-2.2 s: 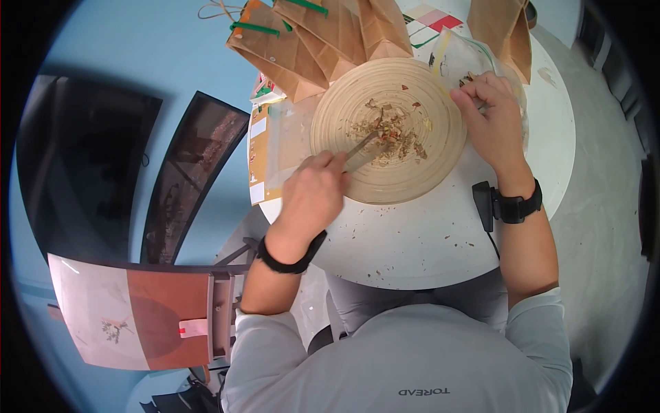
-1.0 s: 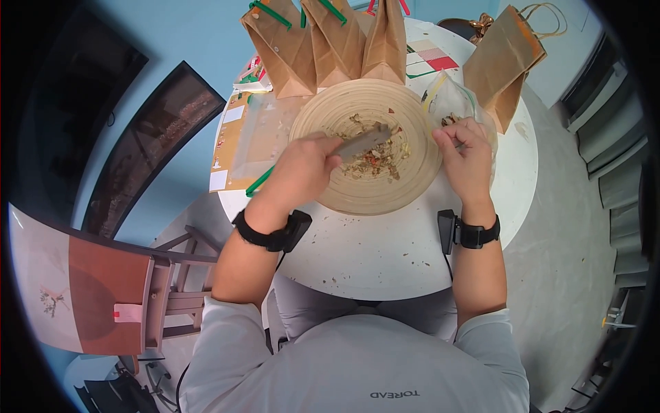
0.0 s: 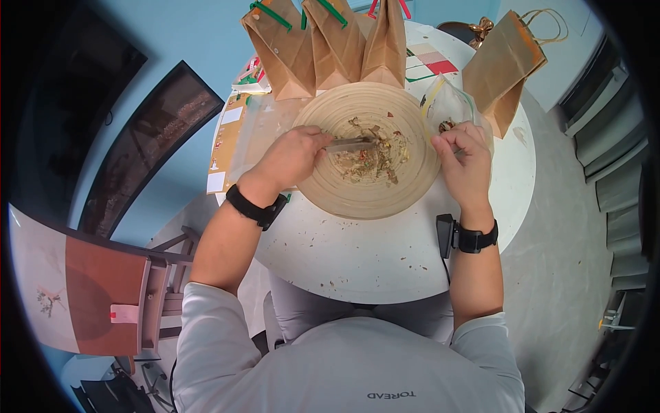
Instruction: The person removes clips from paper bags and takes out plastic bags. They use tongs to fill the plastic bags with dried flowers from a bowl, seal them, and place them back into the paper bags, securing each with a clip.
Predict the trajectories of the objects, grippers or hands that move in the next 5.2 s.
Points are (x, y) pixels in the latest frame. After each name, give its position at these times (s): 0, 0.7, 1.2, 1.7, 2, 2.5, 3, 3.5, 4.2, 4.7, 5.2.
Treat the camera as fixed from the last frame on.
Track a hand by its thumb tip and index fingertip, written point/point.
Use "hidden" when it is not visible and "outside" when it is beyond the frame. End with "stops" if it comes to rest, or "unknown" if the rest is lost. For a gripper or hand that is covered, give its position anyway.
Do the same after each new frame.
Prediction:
metal tongs: (344, 146) (347, 133) (342, 135) (378, 114) (369, 144) (373, 141) (364, 145) (390, 111) (317, 183) stops
clear zip bag with dried flowers: (452, 112) (455, 112) (455, 112) (454, 112) (455, 112) (455, 113) (456, 112) (454, 114) (486, 228) (379, 329) (353, 343)
left hand: (321, 154)/(331, 138) (325, 140)/(336, 121) (318, 141)/(327, 129) (356, 133)/(364, 111) (347, 153)/(356, 138) (350, 150)/(359, 138) (340, 154)/(349, 142) (370, 135)/(371, 113) (377, 282)/(362, 240) (330, 311)/(335, 301) (315, 338)/(315, 321)
right hand: (435, 140)/(440, 140) (439, 138)/(445, 140) (437, 140)/(443, 140) (441, 137)/(445, 139) (438, 139)/(444, 141) (439, 139)/(444, 141) (438, 139)/(442, 140) (434, 144)/(440, 143) (572, 212)/(559, 206) (470, 302)/(464, 291) (435, 329)/(451, 307)

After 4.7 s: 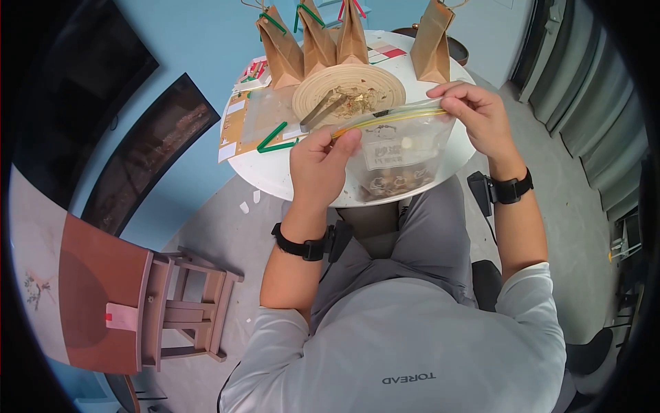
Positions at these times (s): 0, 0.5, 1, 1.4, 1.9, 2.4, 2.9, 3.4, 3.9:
clear zip bag with dried flowers: (397, 153) (382, 167) (396, 165) (421, 172) (407, 175) (406, 170) (412, 172) (422, 180) (416, 191)
left hand: (356, 133)/(358, 134) (351, 149)/(348, 137) (374, 140)/(353, 115) (417, 145)/(413, 137) (400, 141)/(394, 132) (380, 153)/(373, 144) (350, 167)/(348, 162) (385, 176)/(380, 165) (388, 182)/(378, 161)
right hand: (444, 102)/(437, 99) (435, 133)/(435, 111) (434, 132)/(433, 130) (427, 133)/(430, 132) (427, 132)/(429, 132) (442, 124)/(440, 124) (458, 129)/(454, 127) (456, 139)/(453, 140) (460, 151)/(461, 155)

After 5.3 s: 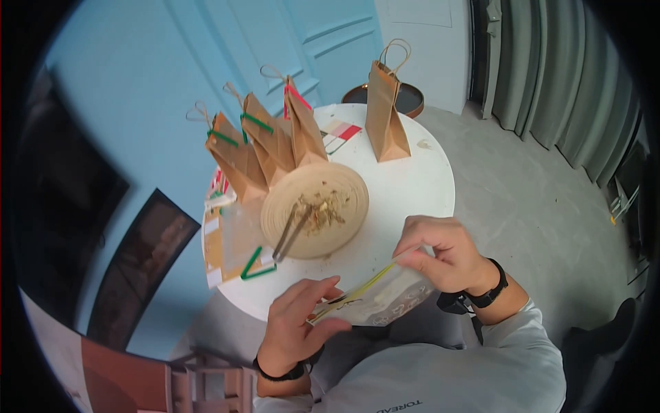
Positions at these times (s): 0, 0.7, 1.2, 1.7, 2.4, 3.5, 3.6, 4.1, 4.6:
clear zip bag with dried flowers: (378, 294) (334, 263) (363, 283) (421, 281) (428, 294) (310, 369) (289, 343) (326, 258) (336, 249)
brown paper bag with orange trim: (386, 115) (382, 114) (396, 146) (415, 207) (419, 214) (401, 220) (397, 218) (412, 216) (413, 221)
left hand: (348, 306)/(339, 290) (303, 289)/(301, 269) (334, 289)/(338, 278) (397, 274)/(400, 267) (402, 294)/(404, 285) (264, 355)/(270, 332) (218, 342)/(222, 319) (282, 277)/(286, 264) (319, 260)/(326, 246)
right hand: (401, 258)/(398, 257) (388, 101)/(390, 78) (414, 165)/(412, 160) (446, 261)/(444, 247) (424, 248)/(422, 232) (425, 232)/(424, 225) (414, 236)/(415, 229) (404, 232)/(406, 227) (391, 253)/(398, 246)

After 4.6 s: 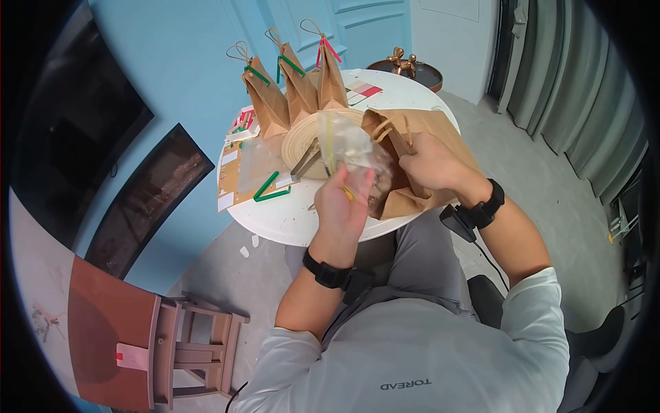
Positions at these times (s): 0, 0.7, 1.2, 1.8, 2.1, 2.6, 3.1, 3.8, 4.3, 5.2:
clear zip bag with dried flowers: (356, 157) (376, 169) hidden hidden hidden (412, 168) hidden hidden hidden hidden
brown paper bag with orange trim: (423, 157) (424, 157) (432, 148) (429, 147) (421, 159) (417, 162) (434, 139) (444, 154) (444, 152) (453, 159)
green sealing clip: (270, 190) (270, 190) (270, 190) (270, 190) (270, 190) (270, 190) (270, 190) (270, 190) (264, 187) (408, 98)
left hand: (340, 163)/(347, 156) (376, 175)/(381, 166) (408, 169)/(418, 168) (411, 157)/(421, 154) (413, 179)/(414, 174) (370, 207)/(380, 189) (409, 132)/(400, 113) (309, 174)/(298, 154) (258, 200)/(257, 194) (389, 102)/(396, 93)
right hand: (404, 161)/(410, 161) (402, 170)/(400, 171) (405, 173)/(401, 169) (417, 164)/(411, 158) (416, 168)/(416, 163) (435, 146)/(427, 147) (485, 130)/(456, 113) (495, 142)/(492, 133) (484, 143)/(482, 134) (484, 148)/(482, 138)

